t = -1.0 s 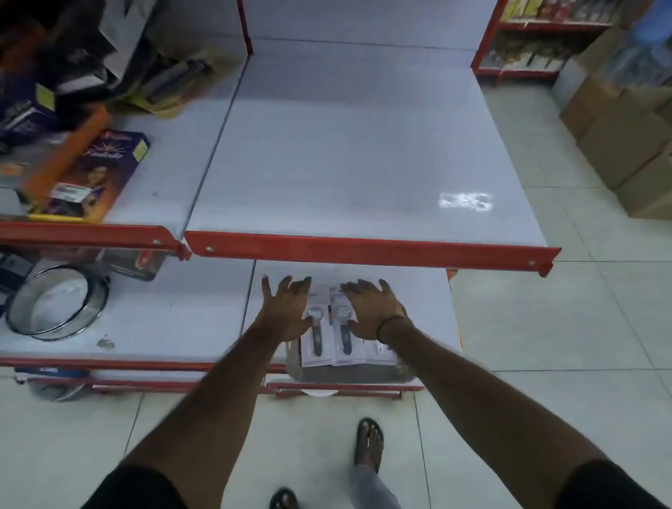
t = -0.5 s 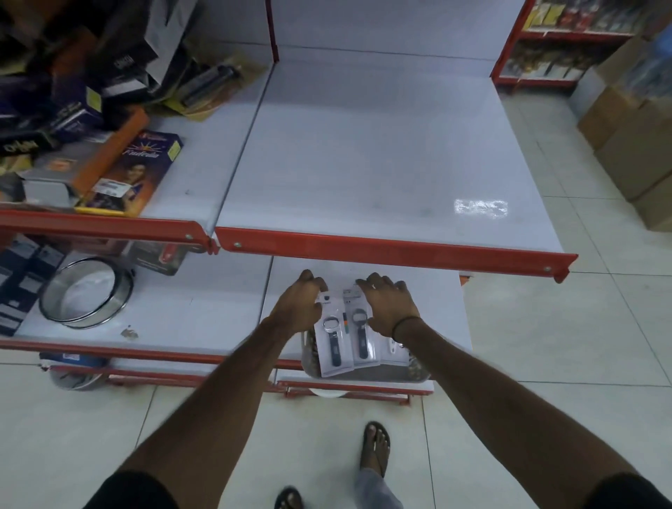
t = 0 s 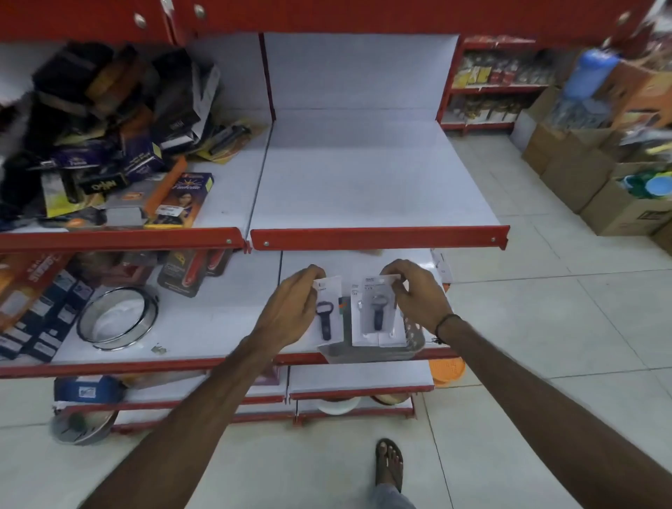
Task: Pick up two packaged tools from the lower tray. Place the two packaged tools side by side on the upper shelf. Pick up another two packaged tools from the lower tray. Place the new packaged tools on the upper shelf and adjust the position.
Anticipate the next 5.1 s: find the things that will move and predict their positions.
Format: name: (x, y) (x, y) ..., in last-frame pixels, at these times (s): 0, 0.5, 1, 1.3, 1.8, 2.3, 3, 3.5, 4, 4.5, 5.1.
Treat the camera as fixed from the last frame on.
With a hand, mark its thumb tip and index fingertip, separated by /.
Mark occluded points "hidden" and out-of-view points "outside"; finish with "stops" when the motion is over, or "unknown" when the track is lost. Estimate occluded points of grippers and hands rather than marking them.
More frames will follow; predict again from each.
packaged black bottle opener: (327, 312) (294, 202) (304, 201) (306, 207) stops
packaged dark grey bottle opener: (378, 306) (375, 199) (351, 195) (350, 206) stops
packaged white bottle opener: hidden (364, 315) (364, 315) (364, 315) (364, 315) (364, 315) (365, 318) (370, 280) (390, 169) (392, 191) (390, 206)
packaged white bottle opener: hidden (390, 316) (390, 316) (390, 316) (390, 316) (390, 316) (394, 313) (422, 272) (442, 162) (431, 190) (430, 193)
left hand: (313, 286)/(321, 279) (275, 147)/(290, 143) (294, 165)/(303, 163) (302, 183)/(302, 163) (350, 268)/(350, 255) (370, 310)/(363, 282) (357, 295)/(360, 283) (365, 249)/(379, 230) (372, 134)/(384, 129) (380, 165)/(388, 163) (304, 227)/(309, 197)
right hand: (397, 279)/(385, 276) (397, 149)/(380, 145) (367, 161)/(349, 160) (360, 174)/(352, 161) (386, 257)/(389, 258) (390, 305)/(394, 275) (394, 298)/(391, 284) (438, 237)/(423, 228) (453, 128)/(437, 123) (431, 168)/(416, 158) (353, 225)/(346, 199)

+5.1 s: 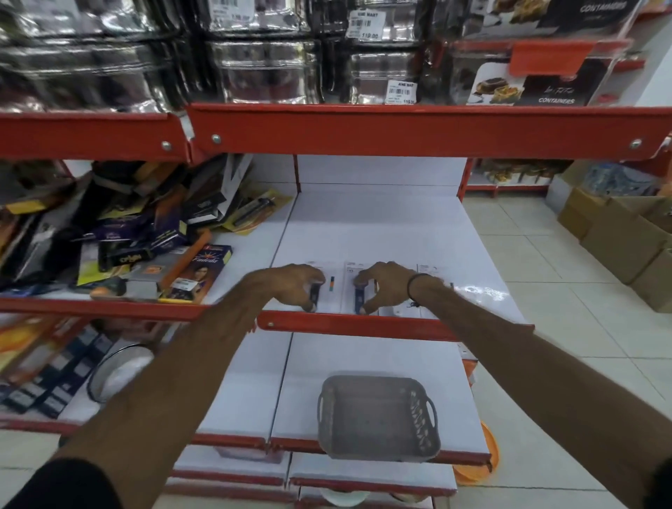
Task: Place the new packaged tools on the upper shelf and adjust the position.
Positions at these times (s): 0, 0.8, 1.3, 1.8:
packaged white bottle opener: (400, 304) (400, 304) (384, 291) (388, 289)
left hand: (310, 309)/(319, 276) (332, 297)/(335, 268) (347, 313)/(351, 283) (379, 299)/(376, 269)
right hand: (360, 311)/(356, 281) (371, 302)/(367, 265) (392, 315)/(388, 282) (437, 311)/(429, 272)

